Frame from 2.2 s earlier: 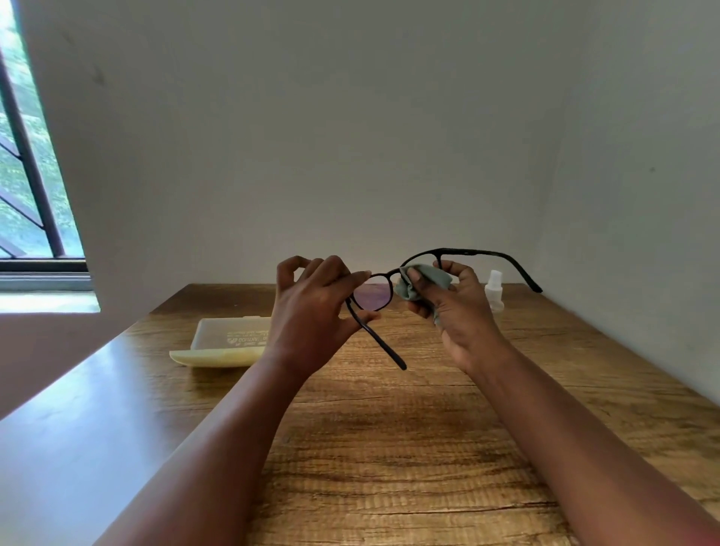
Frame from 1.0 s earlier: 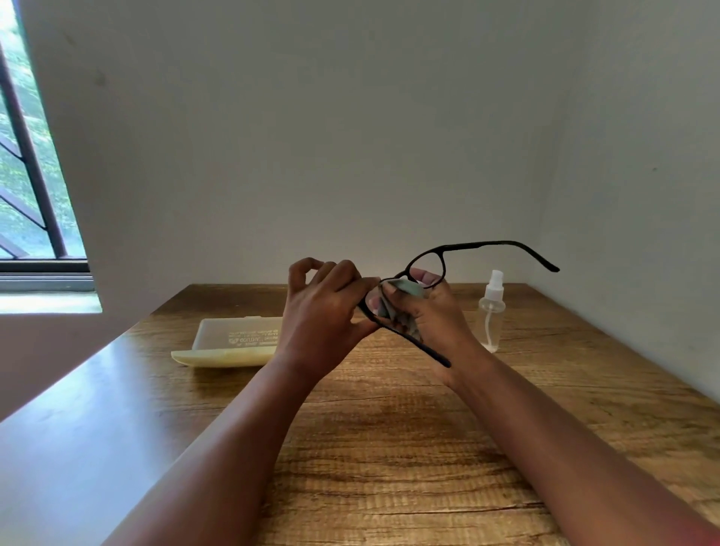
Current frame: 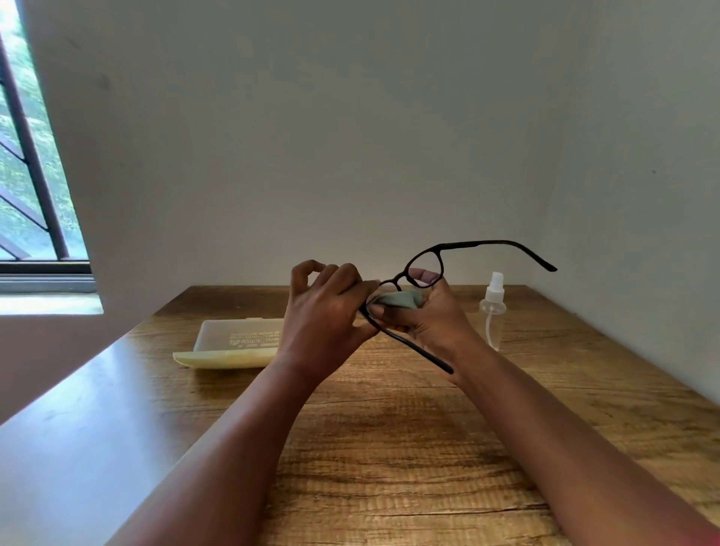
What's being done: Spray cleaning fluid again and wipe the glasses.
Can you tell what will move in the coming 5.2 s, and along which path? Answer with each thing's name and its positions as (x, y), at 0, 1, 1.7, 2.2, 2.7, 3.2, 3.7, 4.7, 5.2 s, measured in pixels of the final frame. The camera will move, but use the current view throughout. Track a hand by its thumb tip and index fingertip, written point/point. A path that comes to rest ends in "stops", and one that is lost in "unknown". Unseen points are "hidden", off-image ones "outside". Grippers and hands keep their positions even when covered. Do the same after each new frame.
black-framed glasses: (401, 275) (397, 267) (403, 269) (381, 257) (390, 261) (389, 258) (381, 257) (392, 254) (354, 253)
grey-green cleaning cloth: (401, 299) (416, 286) (405, 303) (421, 341) (402, 299) (409, 301) (395, 287) (400, 274) (394, 294)
left hand: (383, 313)/(374, 283) (384, 308)/(368, 274) (384, 301)/(372, 274) (370, 296)/(351, 265) (380, 301)/(362, 270) (378, 301)/(361, 268) (372, 297)/(355, 266) (394, 297)/(374, 262) (375, 284)/(343, 245)
right hand: (370, 314)/(403, 273) (395, 281)/(410, 268) (371, 297)/(387, 280) (377, 290)/(384, 299) (402, 301)/(403, 267) (412, 305)/(411, 278) (394, 287)/(394, 277) (390, 279)/(396, 270) (389, 283)/(388, 279)

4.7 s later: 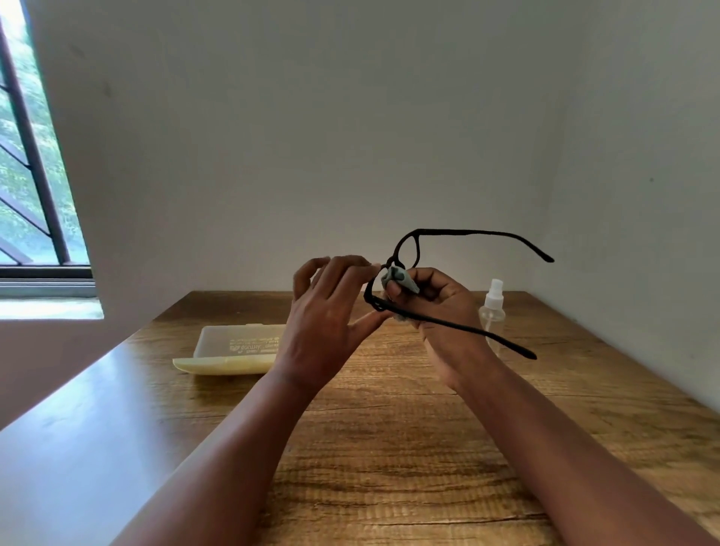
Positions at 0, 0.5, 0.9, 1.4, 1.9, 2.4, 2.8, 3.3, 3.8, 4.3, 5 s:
black-framed glasses: (391, 261) (354, 260) (346, 278) (357, 285) (364, 284) (370, 289) (371, 284) (371, 287) (363, 277) stops
grey-green cleaning cloth: (399, 281) (393, 301) (417, 310) (367, 280) (381, 273) (402, 283) (416, 280) (434, 277) (451, 274) (461, 268) (476, 255)
left hand: (393, 304)/(373, 269) (374, 291)/(342, 252) (361, 299)/(331, 276) (376, 307)/(351, 284) (380, 309)/(353, 283) (386, 314)/(358, 286) (378, 310)/(363, 269) (381, 312)/(370, 275) (370, 303)/(355, 264) (369, 300)/(352, 259) (376, 299)/(353, 262)
right hand: (389, 286)/(396, 277) (389, 290)/(387, 286) (416, 294)/(421, 292) (379, 286)/(374, 278) (390, 291)/(383, 273) (406, 280)/(399, 272) (411, 280)/(408, 273) (392, 282)/(390, 274) (441, 266)/(446, 261) (465, 259)/(472, 253) (463, 273)/(481, 242)

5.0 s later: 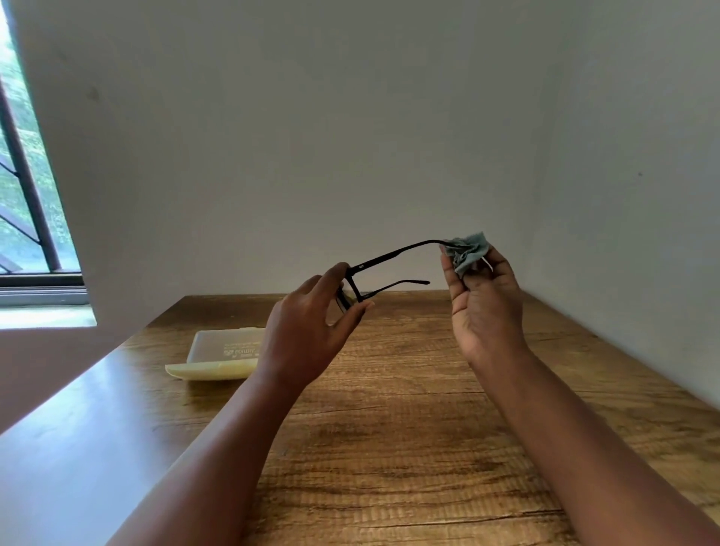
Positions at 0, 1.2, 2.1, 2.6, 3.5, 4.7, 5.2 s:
black-framed glasses: (352, 280) (370, 296) (377, 287) (375, 288) (366, 286) (328, 299) (333, 308)
grey-green cleaning cloth: (468, 253) (391, 288) (473, 252) (430, 260) (461, 255) (446, 246) (454, 253)
left hand: (369, 299)/(346, 263) (389, 312)/(367, 272) (391, 306)/(369, 269) (390, 309)/(366, 270) (381, 305)/(359, 266) (300, 261)/(317, 285) (310, 265)/(324, 288)
right hand: (456, 272)/(473, 240) (396, 283)/(391, 264) (469, 261)/(506, 249) (436, 254)/(458, 242) (457, 261)/(497, 250) (470, 244)/(459, 236) (459, 247)/(470, 232)

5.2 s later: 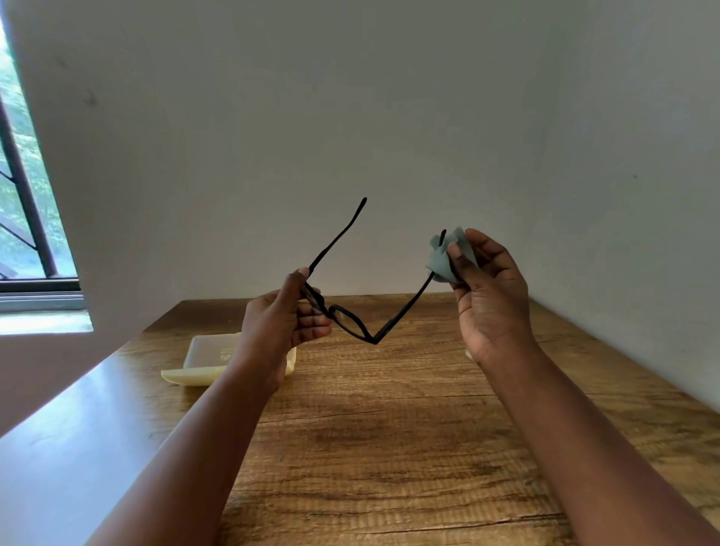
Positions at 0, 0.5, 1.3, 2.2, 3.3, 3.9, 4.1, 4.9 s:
black-framed glasses: (330, 312) (328, 311) (322, 299) (364, 277) (366, 294) (361, 299) stops
grey-green cleaning cloth: (450, 256) (447, 262) (385, 293) (382, 296) (417, 268) (405, 277) (405, 272) (393, 272)
left hand: (306, 269)/(321, 292) (304, 266)/(318, 292) (300, 267)/(317, 291) (363, 312)/(361, 253) (350, 305)/(358, 271) (345, 305)/(354, 273) (345, 305)/(352, 272) (346, 309)/(348, 272)
right hand: (455, 250)/(466, 235) (465, 257)/(458, 232) (403, 290)/(392, 248) (391, 295)/(409, 249) (427, 273)/(458, 255) (420, 282)/(412, 271) (401, 282)/(409, 267) (406, 274)/(400, 265)

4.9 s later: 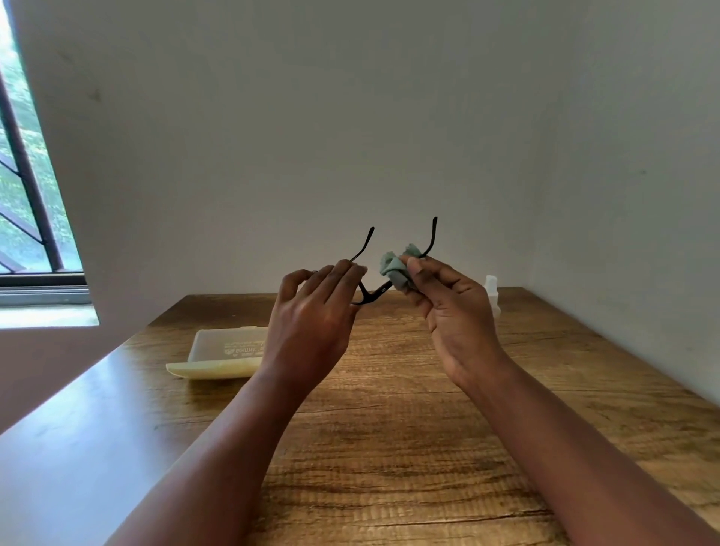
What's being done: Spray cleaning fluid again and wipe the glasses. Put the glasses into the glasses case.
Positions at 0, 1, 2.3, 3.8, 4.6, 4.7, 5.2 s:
black-framed glasses: (363, 293) (371, 297) (350, 290) (330, 270) (360, 295) stops
grey-green cleaning cloth: (397, 267) (419, 271) (393, 283) (428, 308) (438, 366) stops
left hand: (350, 304)/(351, 267) (356, 308)/(369, 276) (343, 308)/(354, 273) (337, 283)/(318, 250) (364, 300)/(347, 256) (362, 300)/(346, 257) (373, 307)/(357, 266)
right hand: (410, 269)/(404, 260) (430, 266)/(461, 260) (401, 283)/(425, 257) (428, 316)/(416, 301) (438, 281)/(430, 271) (428, 277)/(422, 267) (395, 291)/(393, 270)

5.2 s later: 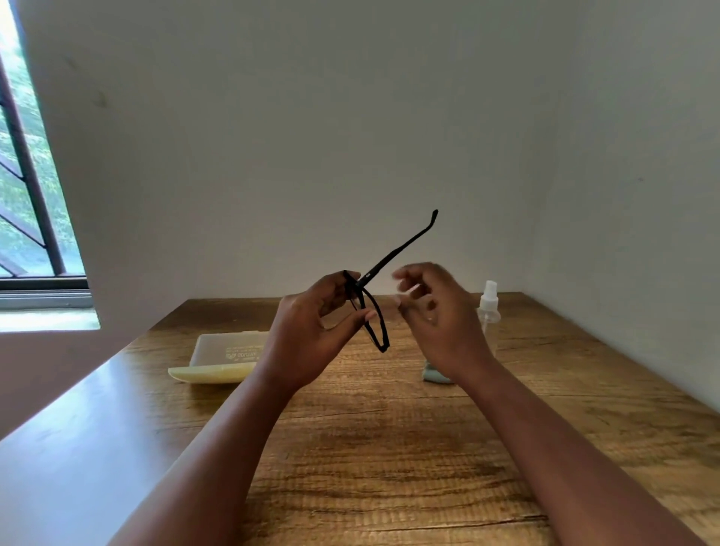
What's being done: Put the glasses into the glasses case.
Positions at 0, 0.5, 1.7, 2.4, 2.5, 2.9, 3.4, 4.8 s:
black-framed glasses: (364, 304) (374, 311) (334, 298) (361, 296) (368, 297) (376, 300) (360, 327) (351, 354)
translucent yellow glasses case: (225, 358) (225, 358) (225, 358) (225, 358) (225, 358) (267, 357) (351, 362) (349, 354)
left hand: (374, 313)/(358, 271) (384, 323)/(370, 281) (314, 284)/(318, 298) (272, 265)/(270, 282) (259, 283)/(250, 282) (239, 344)/(224, 340) (288, 337)/(303, 330) (289, 335)/(306, 325)
right hand: (396, 296)/(395, 276) (460, 270)/(463, 237) (370, 341)/(368, 283) (383, 328)/(389, 292) (391, 327)/(394, 292) (396, 327)/(398, 294) (381, 350)/(377, 311) (393, 330)/(387, 323)

